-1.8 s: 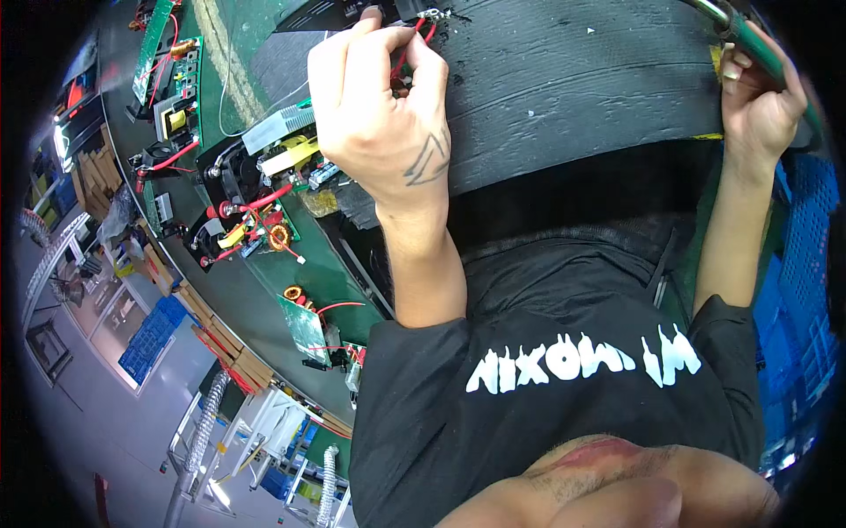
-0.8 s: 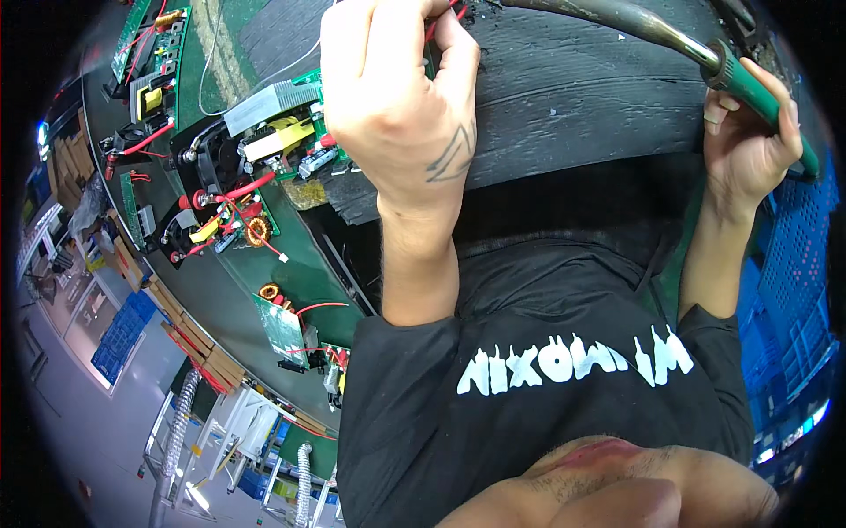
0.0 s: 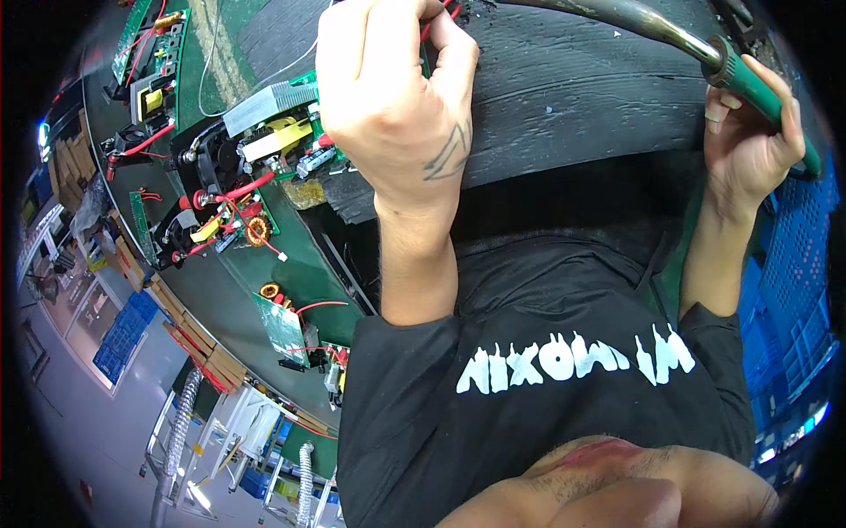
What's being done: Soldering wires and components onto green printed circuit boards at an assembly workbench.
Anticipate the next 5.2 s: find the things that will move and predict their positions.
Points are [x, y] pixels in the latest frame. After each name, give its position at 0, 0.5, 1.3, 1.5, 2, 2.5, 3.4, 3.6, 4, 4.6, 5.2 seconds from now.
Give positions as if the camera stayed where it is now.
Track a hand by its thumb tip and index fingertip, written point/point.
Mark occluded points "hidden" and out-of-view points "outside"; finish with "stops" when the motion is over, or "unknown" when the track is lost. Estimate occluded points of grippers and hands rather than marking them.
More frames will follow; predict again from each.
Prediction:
green-handled soldering iron: [707, 55] [717, 58] [726, 46] [726, 45] [708, 25] [688, 4] outside hidden hidden [716, 6] [698, 8]
green circuit board with fan and red wires: [293, 129] [293, 129] [293, 129] [293, 129] [293, 129] [333, 219] [244, 415] [287, 379] [325, 439] stops
green circuit board with fan and red wires: [143, 227] [143, 227] [143, 227] [143, 227] [143, 227] [143, 227] [143, 227] [143, 227] [143, 227] [180, 416] [192, 134]
black socket panel: outside outside outside outside outside outside [209, 414] [233, 374] [295, 480] stops
left hand: outside outside [457, 1]/[426, 1] [460, 2]/[431, 2] [292, 112]/[252, 74] [269, 121]/[254, 91] [237, 384]/[228, 381] [282, 373]/[276, 370] [214, 311]/[182, 302] [212, 329]/[180, 329] [233, 194]/[81, 261]
right hand: [791, 119]/[740, 55] [801, 137]/[750, 61] [792, 109]/[750, 51] [793, 110]/[750, 52] [782, 85]/[737, 33] [765, 58]/[722, 17] unknown

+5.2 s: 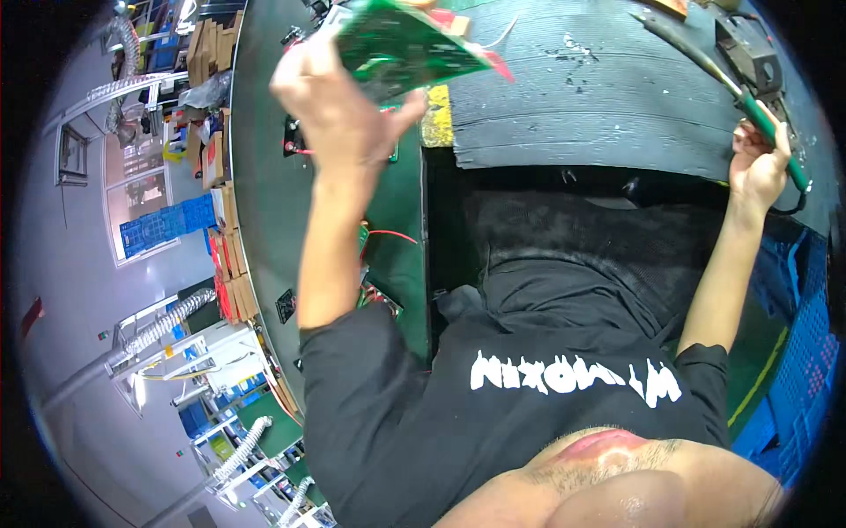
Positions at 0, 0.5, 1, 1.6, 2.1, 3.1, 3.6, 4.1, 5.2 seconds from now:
green-handled soldering iron: [734, 90] [738, 97] [734, 92] [741, 103] [819, 233] [816, 229] [809, 224] [807, 233] [829, 260]
green circuit board with fan and red wires: [397, 50] [475, 98] [488, 112] [505, 93] [492, 99] stops
left hand: [420, 85]/[337, 25] [497, 126]/[498, 90] [531, 151]/[520, 134] [540, 130]/[535, 108] [541, 169]/[527, 174] [550, 155]/[543, 158] [553, 151]/[546, 153] [558, 146]/[552, 149] [544, 153]/[542, 148]
right hand: [777, 125]/[753, 99] [783, 136]/[759, 106] [781, 129]/[755, 103] [791, 150]/[768, 120] unknown

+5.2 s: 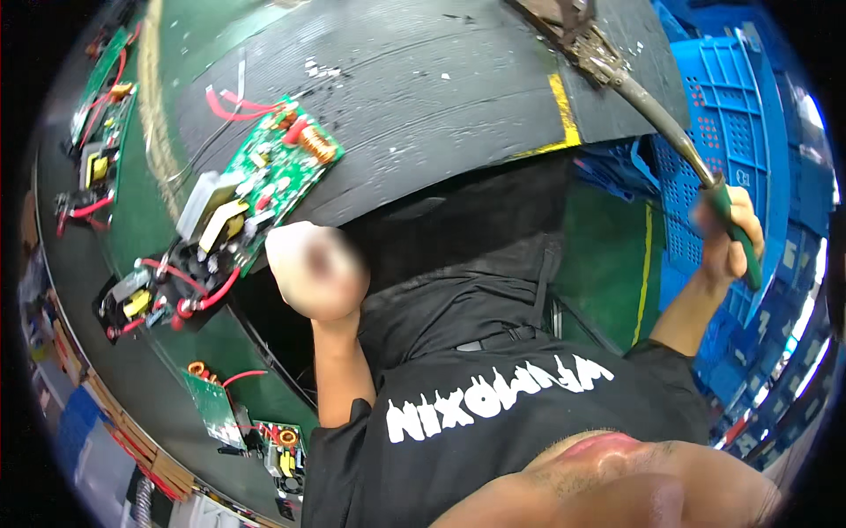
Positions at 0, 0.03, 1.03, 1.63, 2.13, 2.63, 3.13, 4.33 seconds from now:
green-handled soldering iron: [701, 172] [693, 163] [512, 62] [508, 85] [486, 79] [503, 67] [522, 63] [549, 73]
black socket panel: hidden hidden hidden hidden hidden [290, 44] [310, 24] [299, 49]
length of silver solder wire: [188, 164] [188, 164] [188, 164] [188, 164] [188, 164] [188, 164] hidden [128, 225]
left hand: [324, 241]/[319, 238] [318, 248]/[312, 244] [136, 160]/[144, 135] unknown
right hand: [729, 255]/[725, 207] [726, 246]/[719, 194] [595, 93]/[550, 60] [594, 112]/[551, 84] [583, 109]/[534, 86] [593, 102]/[547, 69] [603, 103]/[558, 67] [633, 115]/[582, 72]

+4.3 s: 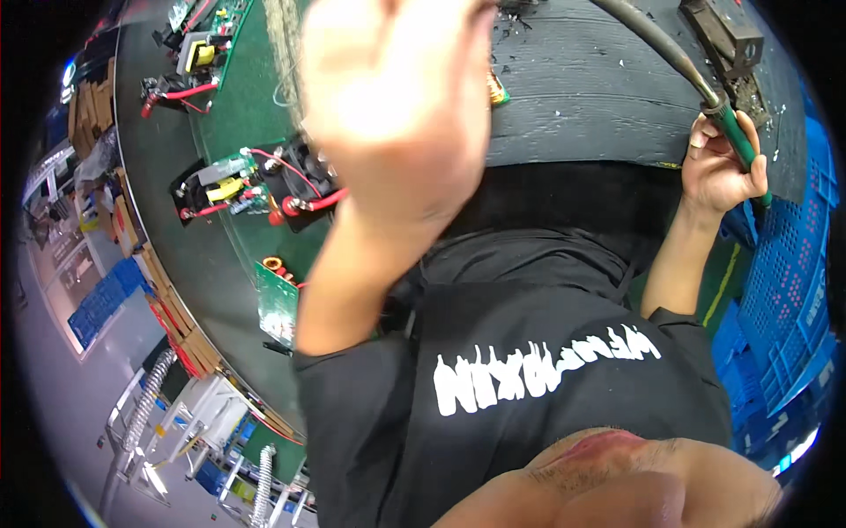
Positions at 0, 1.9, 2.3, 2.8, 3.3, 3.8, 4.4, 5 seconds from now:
green-handled soldering iron: [707, 95] [682, 95] [688, 96] [694, 84] stops
length of silver solder wire: [282, 103] [334, 64] [334, 64] [331, 64] [332, 66] [332, 66] [320, 73] [290, 77]
left hand: [473, 21]/outside [522, 8]/[515, 7] [523, 11]/[514, 6] [524, 3]/outside outside outside [512, 7]/[492, 10] [229, 36]/[212, 45]
right hand: [767, 170]/[737, 110] [753, 165]/[715, 106] [756, 162]/[718, 106] [760, 146]/[722, 93] stops

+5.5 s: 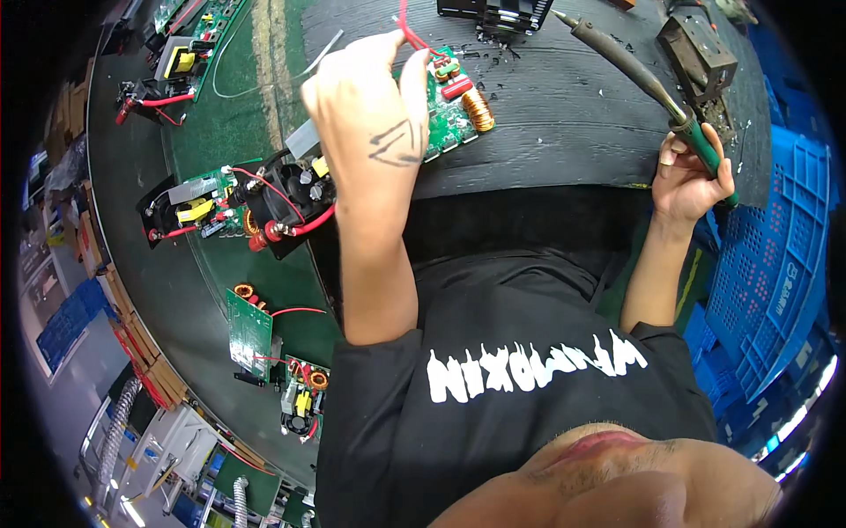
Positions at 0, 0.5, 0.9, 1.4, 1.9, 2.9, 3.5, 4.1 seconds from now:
green-handled soldering iron: [674, 111] [674, 115] [673, 116] [664, 121] [661, 123] [660, 122] [660, 122] hidden
green circuit board with fan and red wires: [434, 116] [454, 121] [383, 154] stops
black socket panel: [497, 12] [497, 12] [497, 12] [505, 11] [514, 16] stops
left hand: [418, 55]/[404, 44] [447, 28]/[459, 20] [511, 65]/[506, 54] [530, 29]/[533, 20] [522, 35]/[527, 26] [518, 45]/[522, 30] unknown
right hand: [730, 166]/[703, 120] [729, 170]/[703, 123] [728, 171]/[701, 125] [727, 175]/[697, 129] [723, 174]/[689, 128] stops

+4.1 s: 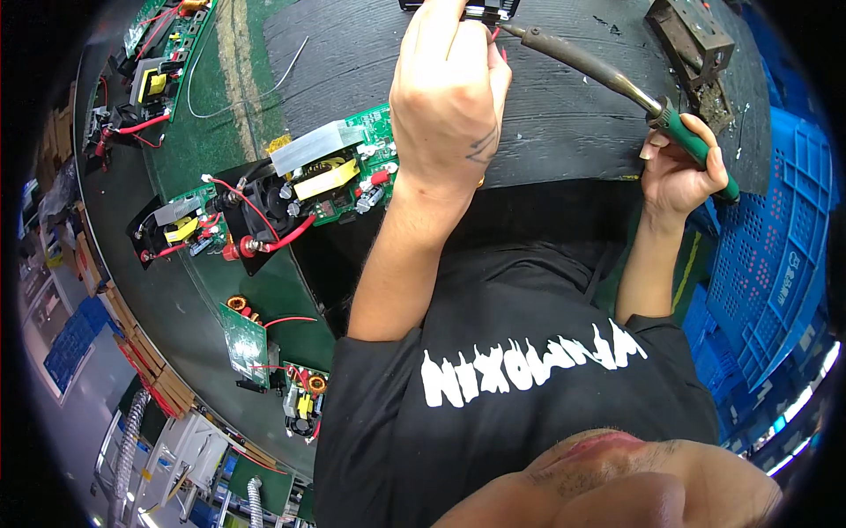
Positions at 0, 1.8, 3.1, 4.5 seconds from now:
left hand: [488, 38]/[489, 21] [484, 38]/[485, 22] [521, 43]/[509, 29] [500, 28]/[496, 20]

